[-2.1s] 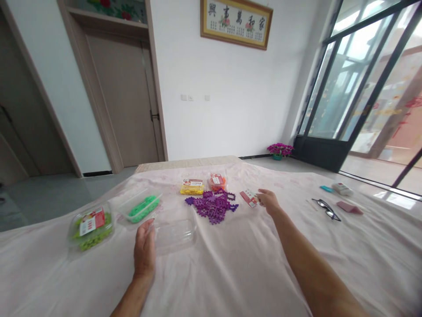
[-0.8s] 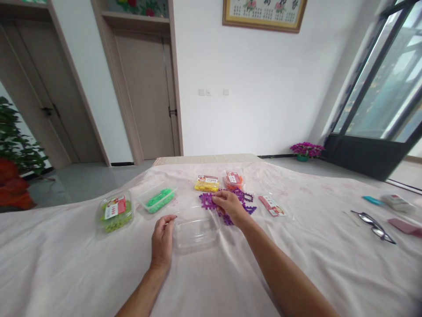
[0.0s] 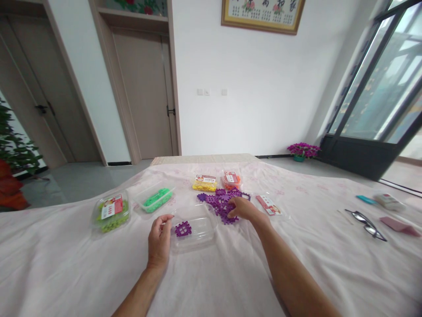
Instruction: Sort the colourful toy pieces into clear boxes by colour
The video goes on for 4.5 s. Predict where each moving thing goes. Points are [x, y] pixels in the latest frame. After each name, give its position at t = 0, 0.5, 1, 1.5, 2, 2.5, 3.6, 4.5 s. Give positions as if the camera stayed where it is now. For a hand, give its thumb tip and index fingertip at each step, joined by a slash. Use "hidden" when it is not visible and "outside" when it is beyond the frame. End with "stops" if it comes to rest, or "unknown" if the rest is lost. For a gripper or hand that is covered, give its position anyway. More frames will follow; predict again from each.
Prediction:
purple toothed piece: [230, 214] [211, 203] [197, 223] [197, 223] [197, 223] hidden hidden hidden
purple toothed piece: hidden hidden hidden [226, 209] [212, 201] [193, 224] hidden hidden
right hand: [232, 216]/[232, 212] [212, 203]/[212, 200] [230, 213]/[228, 211] [228, 212]/[227, 208] [213, 198]/[210, 199] [224, 205]/[221, 205] [208, 206]/[208, 205] [250, 213]/[246, 208]

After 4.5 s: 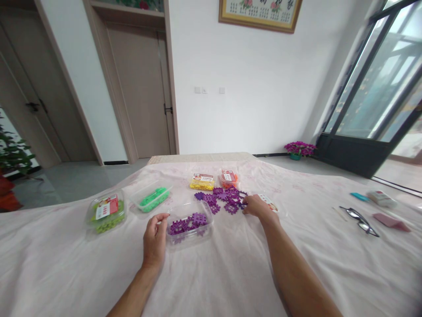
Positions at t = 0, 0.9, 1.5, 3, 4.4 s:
dark purple triangle piece: [243, 206] [193, 215] hidden hidden hidden
right hand: [247, 211]/[243, 206] [204, 213]/[197, 213] [207, 213]/[203, 219] [185, 224]/[192, 233] [217, 193]/[214, 194]

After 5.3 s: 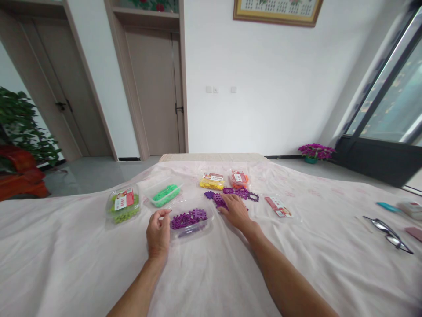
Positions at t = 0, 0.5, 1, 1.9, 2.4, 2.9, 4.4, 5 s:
purple square window piece: hidden [220, 203] [223, 191] [206, 209] [206, 217] [205, 219] hidden hidden
purple toothed piece: hidden hidden hidden hidden hidden hidden [239, 210] [206, 216]
right hand: [221, 207]/[220, 196] [219, 205]/[219, 203] [230, 190]/[226, 186] [212, 207]/[208, 203] [210, 212]/[209, 210] [214, 225]/[213, 225] [242, 211]/[243, 206] [218, 201]/[219, 206]

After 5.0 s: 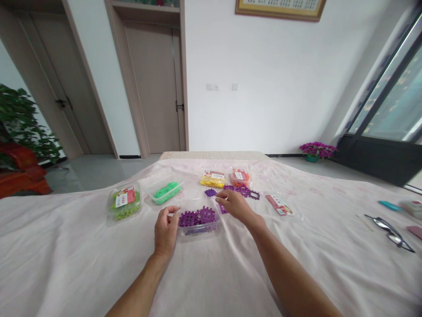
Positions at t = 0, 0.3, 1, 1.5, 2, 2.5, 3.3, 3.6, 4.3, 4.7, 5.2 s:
clear plastic box: [198, 220] [198, 220] [200, 219] [198, 217] [195, 216] [201, 219] [189, 216] [190, 216] [192, 217] stops
purple open square piece: [223, 209] [223, 209] [227, 201] [223, 205] [224, 203] [215, 195] hidden hidden hidden hidden hidden
dark purple solid piece: [210, 193] [210, 193] [210, 193] [210, 193] [210, 193] [210, 193] [210, 193] [209, 193] [215, 192] [198, 212] [198, 213]
left hand: [176, 214]/[178, 210] [176, 214]/[177, 210] [177, 213]/[178, 210] [179, 216]/[180, 209] [176, 215]/[178, 209] [179, 216]/[180, 211] [167, 214]/[168, 210] [167, 213]/[169, 209] [171, 214]/[173, 210] stops
right hand: [219, 199]/[220, 204] [227, 205]/[226, 204] [227, 204]/[231, 203] [221, 209]/[225, 205] [225, 206]/[227, 205] [214, 199]/[215, 189] [217, 201]/[214, 192] [208, 195]/[211, 193] [217, 198]/[217, 190] [206, 214]/[201, 213] [233, 196]/[230, 189]

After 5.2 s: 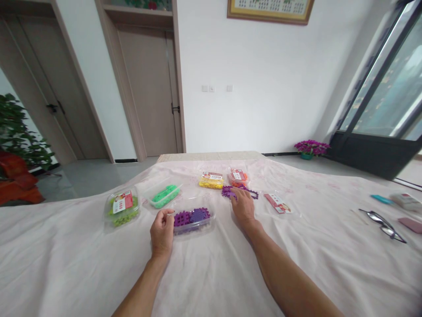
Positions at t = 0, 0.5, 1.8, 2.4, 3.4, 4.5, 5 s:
purple toothed panel: [228, 191] [228, 191] [196, 207] [189, 213] hidden hidden hidden
purple solid square piece: hidden hidden [226, 194] [226, 194] [223, 193] [222, 195] [200, 211]
left hand: [172, 216]/[173, 213] [172, 216]/[173, 213] [174, 216]/[176, 213] [174, 215]/[176, 212] [186, 219]/[193, 216] [176, 214]/[177, 206] [177, 214]/[178, 206]
right hand: [232, 196]/[229, 190] [228, 198]/[229, 193] [202, 198]/[200, 198] [199, 205]/[195, 200] [220, 193]/[217, 188] [221, 199]/[223, 191] [204, 216]/[200, 207]

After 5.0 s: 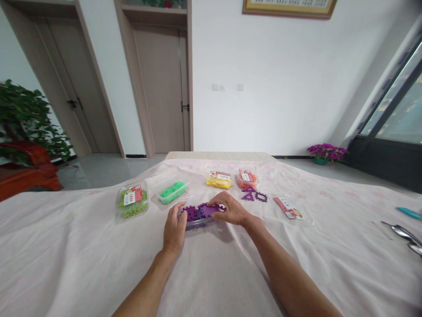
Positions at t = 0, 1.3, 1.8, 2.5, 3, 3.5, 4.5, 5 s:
clear plastic box: [201, 216] [202, 215] [206, 218] [211, 222] [208, 219] stops
purple frame piece: hidden hidden [206, 201] [211, 211] hidden hidden hidden hidden
purple triangle piece: [248, 196] [248, 196] [248, 196] [248, 196] [248, 196] [241, 200] [204, 204] [204, 206]
left hand: [184, 211]/[185, 204] [184, 212]/[185, 205] [190, 213]/[191, 204] [193, 215]/[197, 206] [189, 212]/[191, 204] [189, 213]/[192, 205] [192, 215]/[197, 212] [191, 215]/[197, 211]
right hand: [211, 215]/[207, 206] [219, 205]/[221, 204] [216, 198]/[217, 199] [214, 202]/[212, 206] [253, 197]/[248, 191] [240, 201]/[241, 202] [215, 200]/[211, 200] [215, 200]/[210, 199]

